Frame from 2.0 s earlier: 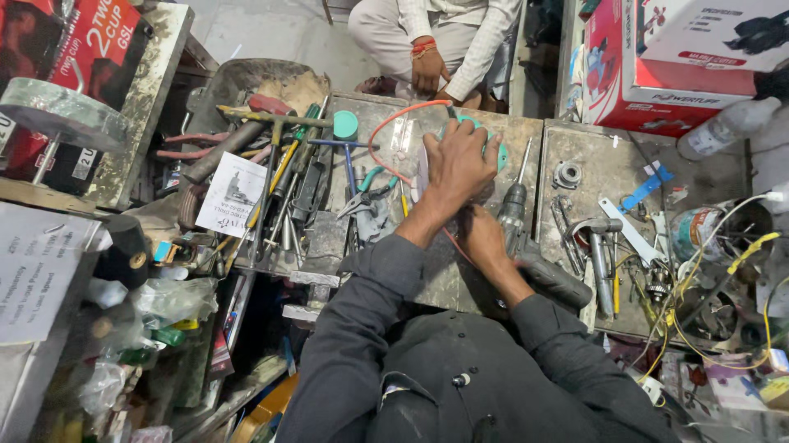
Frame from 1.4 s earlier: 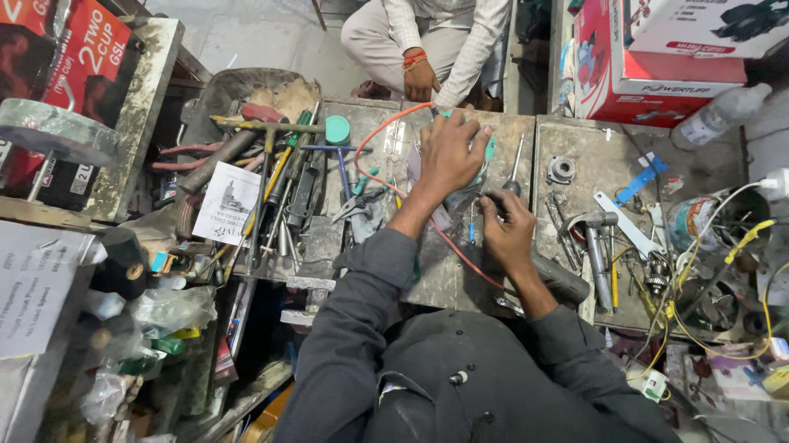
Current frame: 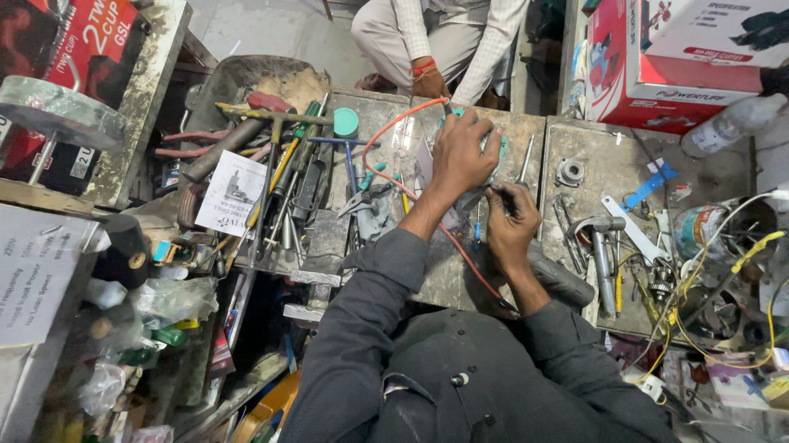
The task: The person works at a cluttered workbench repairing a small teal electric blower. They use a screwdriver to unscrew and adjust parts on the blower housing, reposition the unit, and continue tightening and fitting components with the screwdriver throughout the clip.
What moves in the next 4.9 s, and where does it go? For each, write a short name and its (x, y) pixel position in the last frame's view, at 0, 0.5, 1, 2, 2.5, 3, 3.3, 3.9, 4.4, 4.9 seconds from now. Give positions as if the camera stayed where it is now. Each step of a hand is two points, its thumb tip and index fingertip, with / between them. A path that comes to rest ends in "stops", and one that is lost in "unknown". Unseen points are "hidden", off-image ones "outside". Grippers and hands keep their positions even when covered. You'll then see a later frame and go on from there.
right hand: (490, 191)/(495, 186) (481, 196)/(492, 187) (482, 196)/(490, 187) (479, 197)/(487, 193) (477, 196)/(486, 190) (476, 198)/(487, 191) (478, 197)/(488, 192) (472, 190)/(486, 193) stops

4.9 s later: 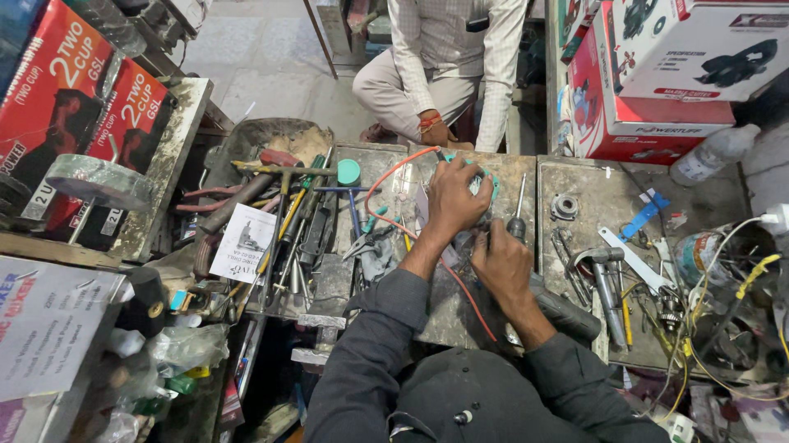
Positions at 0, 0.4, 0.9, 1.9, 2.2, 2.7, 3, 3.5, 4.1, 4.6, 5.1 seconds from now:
yellow screwdriver with green handle: (408, 246) (408, 246) (408, 246) (408, 246) (408, 246) (408, 246) (408, 246) (408, 246) (432, 275) (492, 286) (520, 292)
grey cloth rag: (377, 260) (377, 260) (377, 260) (377, 260) (377, 260) (377, 260) (377, 260) (377, 260) (392, 273) (393, 269) (486, 283)
left hand: (489, 179)/(479, 176) (490, 178)/(481, 176) (491, 177)/(481, 174) (491, 177)/(482, 175) (491, 177)/(482, 174) (490, 175)/(481, 172) (489, 174)/(481, 171) (454, 192)/(438, 172) (411, 304)/(404, 278) (409, 260)/(406, 270) (498, 261)/(499, 249)
right hand: (478, 231)/(489, 234) (481, 230)/(490, 231) (478, 231)/(487, 232) (481, 229)/(493, 226) (480, 230)/(495, 228) (479, 227)/(486, 231) (481, 226)/(493, 220) (443, 281)/(452, 277) (454, 305)/(447, 293) (521, 309)/(507, 308) (528, 324)/(531, 314)

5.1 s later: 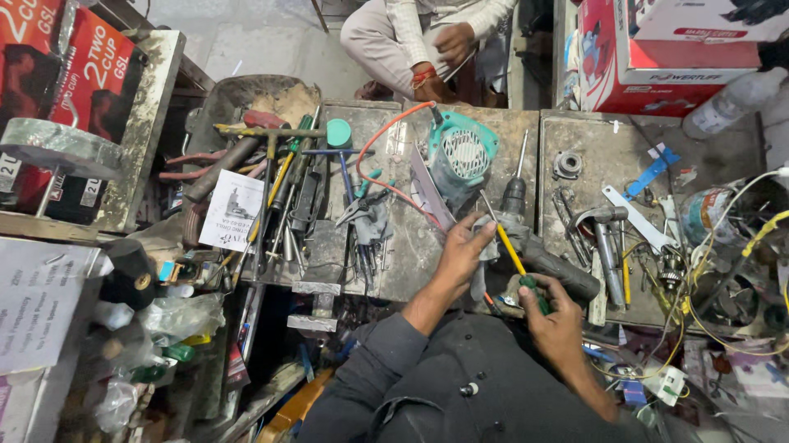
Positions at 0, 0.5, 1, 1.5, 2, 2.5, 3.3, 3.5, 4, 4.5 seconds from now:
yellow screwdriver with green handle: (515, 258) (511, 257) (508, 258) (509, 257) (505, 260) (647, 245) (630, 234) stops
grey cloth rag: (480, 249) (476, 250) (476, 250) (481, 254) (480, 263) (448, 252) (429, 256) (416, 268) (371, 291) (371, 291)
left hand: (493, 226)/(495, 213) (489, 222)/(491, 210) (491, 222)/(495, 213) (507, 239)/(497, 223) (486, 238)/(489, 232) (411, 233)/(436, 230) (410, 237)/(448, 224) (420, 239)/(436, 232) (323, 241)/(377, 200) (481, 283)/(479, 228)
right hand: (523, 290)/(526, 279) (517, 286)/(521, 277) (521, 283)/(511, 282) (524, 281)/(513, 282) (525, 282)/(514, 289) (647, 269)/(653, 267) (491, 257)/(494, 236) (445, 284)/(457, 246) (486, 251)/(471, 244) (466, 218)/(428, 214)

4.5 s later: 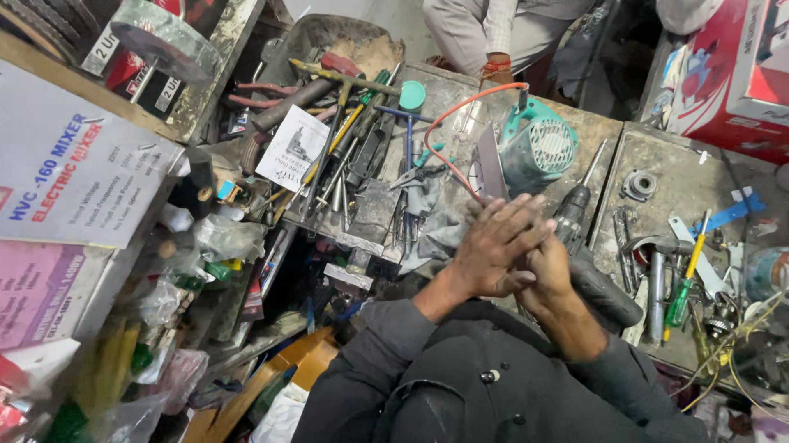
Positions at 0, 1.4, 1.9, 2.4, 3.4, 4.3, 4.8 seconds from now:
grey cloth rag: (435, 241) (435, 241) (435, 241) (435, 241) (435, 241) (485, 235) (471, 235)
left hand: (536, 278)/(548, 223) (503, 250)/(518, 204) (443, 211)/(473, 176) (457, 237)/(474, 208) (510, 290)/(510, 244) (470, 219)/(473, 213) (464, 205)/(467, 194)
right hand: (538, 209)/(493, 196) (500, 260)/(474, 240) (498, 259)/(462, 237) (475, 248)/(445, 242) (469, 268)/(442, 266) (547, 244)/(553, 235) (517, 171)/(569, 149)

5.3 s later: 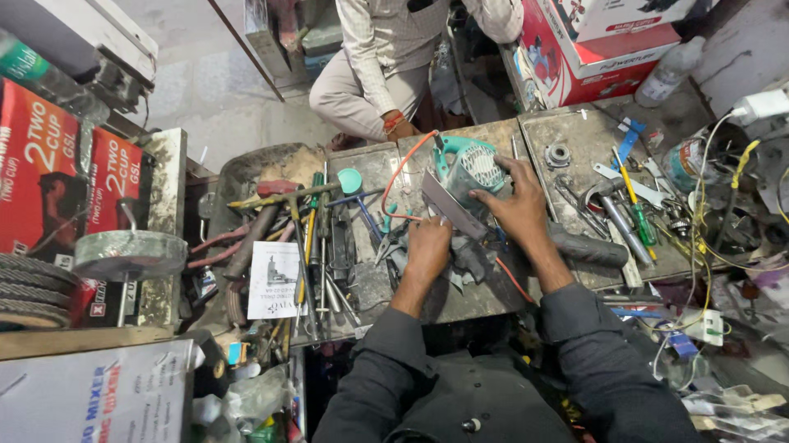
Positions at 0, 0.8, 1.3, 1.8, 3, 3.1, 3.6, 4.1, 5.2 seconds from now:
small blue screwdriver: hidden (510, 225) (553, 190) (531, 190) (507, 208) (507, 208) (536, 190) (527, 188) (546, 168)
left hand: (442, 241)/(446, 229) (480, 229)/(467, 200) stops
right hand: (473, 195)/(499, 160) (505, 230)/(516, 217) (546, 195)/(553, 186) (520, 193)/(531, 180) (497, 213)/(508, 204) (497, 213)/(507, 206) (523, 192)/(527, 183) (514, 188)/(518, 179) (534, 171)/(533, 157)

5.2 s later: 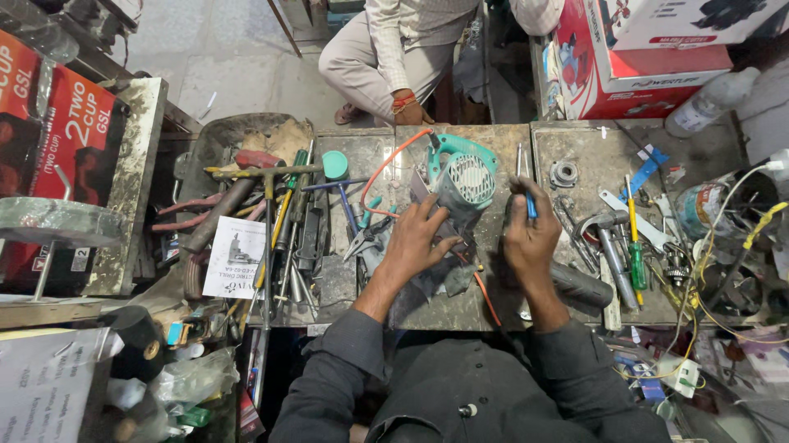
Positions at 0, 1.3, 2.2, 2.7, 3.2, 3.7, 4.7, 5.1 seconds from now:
teal electric blower with orange cord: (461, 183) (477, 225) stops
small blue screwdriver: (529, 199) (553, 227) (521, 184) (514, 182) (558, 173) (531, 207) (528, 216) (537, 210)
left hand: (456, 244)/(444, 213) (457, 248)/(446, 193) stops
right hand: (517, 199)/(519, 183) (563, 231)/(545, 215) (512, 181)/(505, 185) (501, 179)/(498, 184) (579, 167)/(555, 172) (518, 206)/(515, 207) (514, 216)/(515, 215) (543, 210)/(535, 206)

